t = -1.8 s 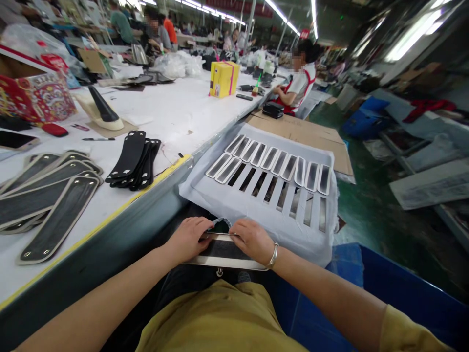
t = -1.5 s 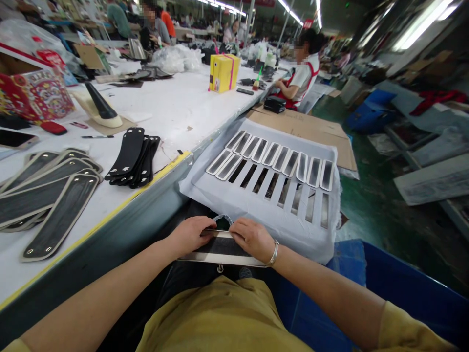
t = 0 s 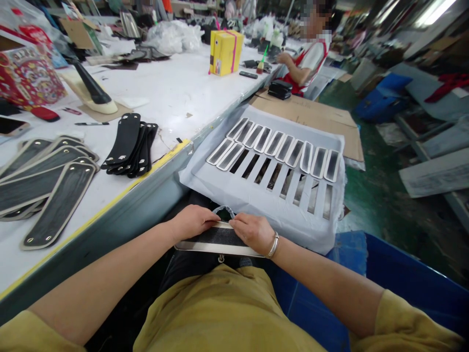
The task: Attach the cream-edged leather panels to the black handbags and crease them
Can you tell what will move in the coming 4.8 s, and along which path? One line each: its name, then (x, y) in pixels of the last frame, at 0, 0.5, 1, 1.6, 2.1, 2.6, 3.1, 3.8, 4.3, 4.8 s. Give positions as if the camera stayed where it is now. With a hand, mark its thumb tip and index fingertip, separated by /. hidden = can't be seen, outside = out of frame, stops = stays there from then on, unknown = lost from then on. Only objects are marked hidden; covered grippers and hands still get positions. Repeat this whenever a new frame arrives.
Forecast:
left hand: (214, 223)/(220, 222) (214, 223)/(223, 215) (214, 223)/(224, 213) (215, 224)/(225, 214) (216, 224)/(222, 221) (216, 223)/(221, 223) (214, 223)/(220, 225) (213, 228)/(221, 226) (215, 231)/(220, 228) (217, 230)/(223, 224)

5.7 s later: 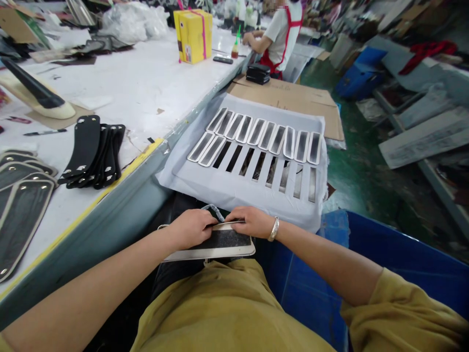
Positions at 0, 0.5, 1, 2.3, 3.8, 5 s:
black handbag: (207, 261) (209, 264) (210, 266) (206, 260) (209, 252) (209, 251)
left hand: (210, 229)/(217, 227) (217, 227)/(215, 230) (217, 230)/(217, 229) (207, 231)/(220, 225) (221, 224)/(221, 229) (226, 225)/(227, 228)
right hand: (233, 226)/(224, 226) (234, 227)/(227, 226) (235, 229)/(226, 229) (232, 224)/(227, 226) (230, 225)/(225, 226) (234, 223)/(237, 226)

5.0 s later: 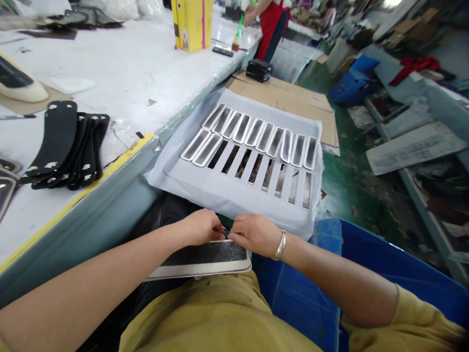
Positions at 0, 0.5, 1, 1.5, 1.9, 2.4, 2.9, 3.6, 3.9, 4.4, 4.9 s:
cream-edged leather panel: (202, 257) (194, 254) stops
black handbag: (202, 268) (193, 265) (189, 267) (189, 270) (188, 269) (189, 271) (189, 271) (186, 269) (187, 270) (187, 270) (189, 274)
left hand: (222, 238)/(222, 240) (178, 235)/(186, 234) (170, 238)/(180, 238) (167, 240)/(180, 237) (162, 242)/(175, 242) (161, 244)/(176, 244) (157, 244)/(174, 243) (157, 239)/(165, 238) (156, 239)/(164, 239) (155, 240)/(165, 239) (153, 240)/(163, 233)
right hand: (230, 236)/(233, 239) (206, 237)/(201, 237) (192, 235)/(193, 241) (190, 234)/(190, 242) (190, 235)/(188, 241) (184, 235)/(183, 239) (180, 237)/(180, 240) (178, 237)/(174, 238) (179, 237)/(175, 237) (170, 238)/(170, 239) (171, 242)/(170, 234)

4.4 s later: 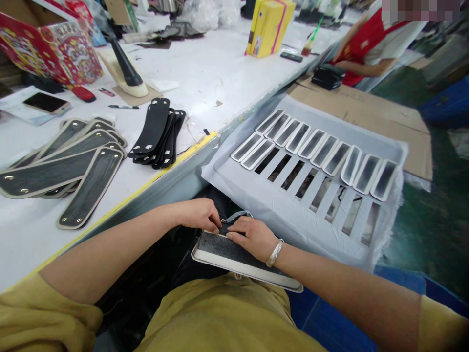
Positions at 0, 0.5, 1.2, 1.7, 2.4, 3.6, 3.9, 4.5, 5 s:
black handbag: (240, 270) (241, 275) (243, 281) (244, 280) (243, 279) (235, 279) (231, 278) (225, 279) (223, 274)
left hand: (216, 231)/(222, 232) (216, 231)/(222, 227) (235, 277)/(236, 271) (235, 270)/(232, 273) (233, 269)/(229, 276) (208, 260)/(207, 261) (208, 259)/(205, 264) (201, 263)/(195, 243) (201, 258)/(197, 242)
right hand: (228, 234)/(225, 235) (228, 238)/(225, 230) (255, 282)/(257, 285) (253, 280)/(259, 287) (254, 275)/(257, 282) (244, 277)/(242, 278) (235, 287)/(226, 273) (228, 282)/(220, 264) (225, 279)/(214, 260)

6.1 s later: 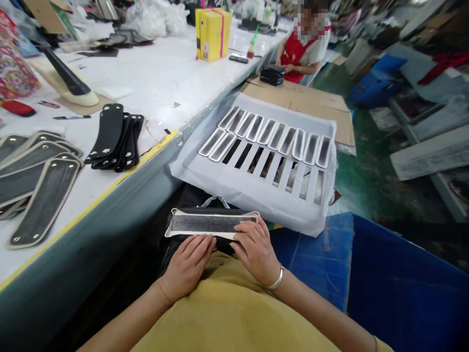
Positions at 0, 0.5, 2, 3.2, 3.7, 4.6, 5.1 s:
black handbag: (218, 242) (218, 242) (217, 240) (222, 242) (210, 245) (204, 244) (210, 245)
left hand: (205, 255)/(219, 243) (208, 254)/(222, 241) (232, 255)/(240, 241) (225, 256)/(231, 241) (195, 254)/(200, 238) (174, 232)/(167, 219) (195, 239)/(195, 216)
right hand: (234, 242)/(233, 241) (233, 235)/(236, 238) (250, 238)/(250, 238) (258, 237)/(261, 224) (230, 253)/(216, 241) (203, 248)/(190, 234) (223, 262)/(219, 237)

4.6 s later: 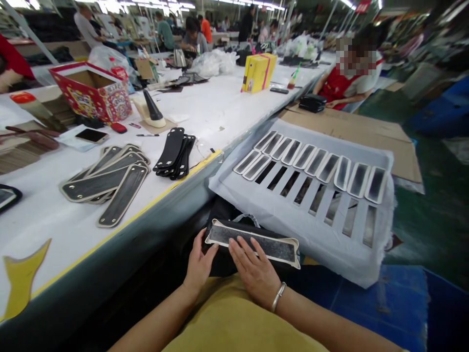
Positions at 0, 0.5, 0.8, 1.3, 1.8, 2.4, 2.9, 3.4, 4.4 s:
black handbag: (239, 261) (245, 264) (249, 262) (251, 267) (252, 267) (259, 269) (248, 266) (251, 267) (247, 261)
left hand: (212, 243)/(206, 229) (232, 254)/(236, 232) (241, 256)/(244, 233) (242, 255)/(242, 232) (291, 274)/(285, 239) (264, 258)/(265, 233) (286, 266)/(278, 233) (262, 266)/(267, 233) (233, 257)/(237, 230)
right hand: (238, 265)/(227, 248) (256, 286)/(255, 258) (242, 271)/(251, 238) (260, 279)/(270, 245) (318, 271)/(313, 258) (322, 270)/(309, 262) (286, 282)/(284, 300) (273, 288)/(274, 300) (262, 266)/(262, 235)

